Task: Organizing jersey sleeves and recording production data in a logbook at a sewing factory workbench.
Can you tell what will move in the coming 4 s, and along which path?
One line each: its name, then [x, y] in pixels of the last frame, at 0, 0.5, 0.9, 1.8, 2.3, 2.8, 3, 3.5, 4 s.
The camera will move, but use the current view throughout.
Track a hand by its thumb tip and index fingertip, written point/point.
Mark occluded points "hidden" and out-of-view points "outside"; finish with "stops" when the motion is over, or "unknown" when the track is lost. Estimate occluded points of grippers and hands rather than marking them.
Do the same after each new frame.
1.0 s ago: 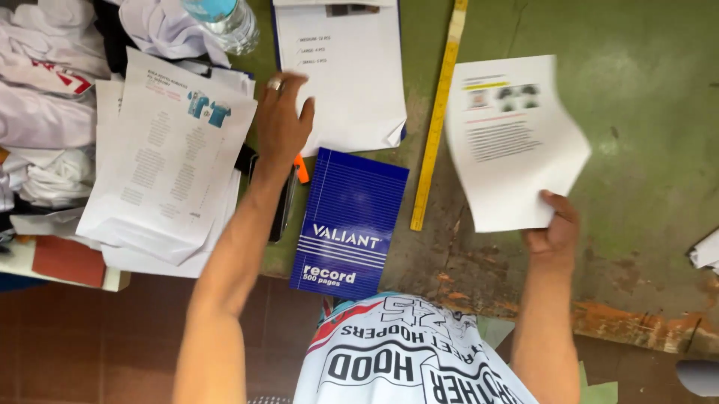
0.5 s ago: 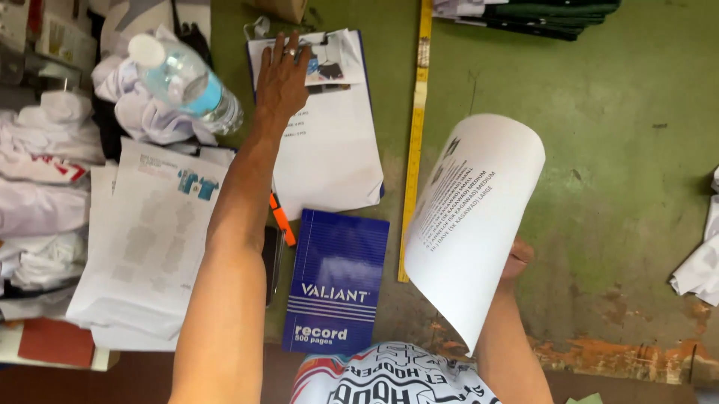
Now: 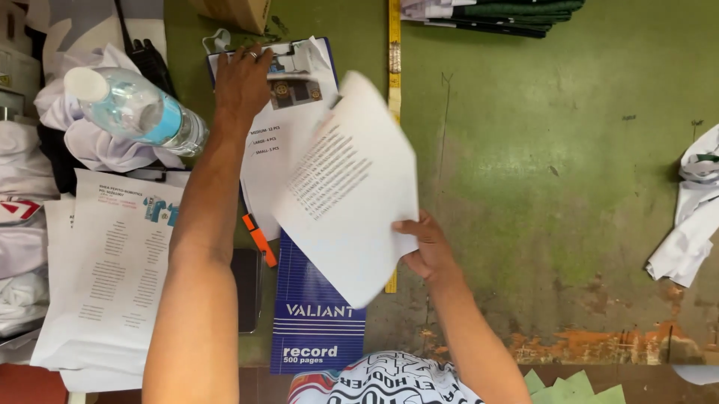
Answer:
printed jersey order sheet: [351, 189] [320, 157] [309, 151] [305, 153] [305, 153] [304, 150] [301, 145] [295, 143] [308, 152]
blue clipboard with papers: [281, 126] [272, 112] [270, 74] [289, 62] [287, 69] [289, 71] [288, 70] [288, 71] [274, 69]
left hand: [263, 81]/[269, 54] [258, 65]/[262, 69] [258, 59]/[266, 71] [288, 30]/[269, 64] [247, 51]/[257, 55] [258, 55]/[273, 47] [255, 53]/[273, 42] [258, 46]/[274, 31] [325, 94]/[328, 70]
right hand: [397, 228]/[392, 208] [353, 211]/[359, 194] [336, 208]/[342, 196] [335, 210]/[338, 198] [332, 204]/[335, 193] [329, 198]/[333, 188] [328, 195]/[332, 183] [314, 193]/[319, 181] [436, 292]/[450, 273]

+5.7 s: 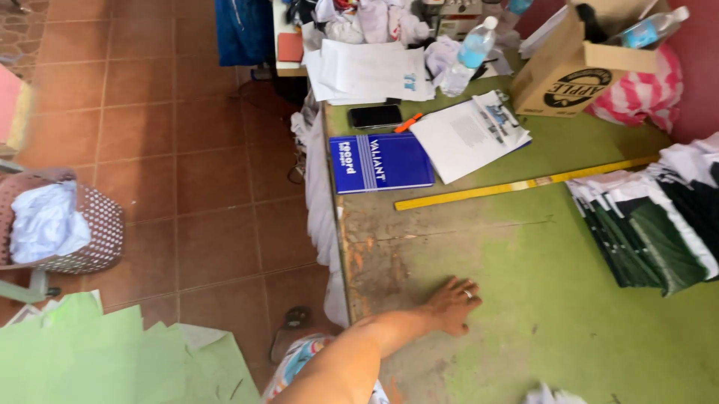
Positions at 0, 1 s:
white fabric sleeve piece: [553, 395] [520, 305]
left hand: [466, 329]/[481, 299] [484, 260]/[499, 259]
right hand: [517, 375]/[535, 370] [515, 330]/[526, 323]

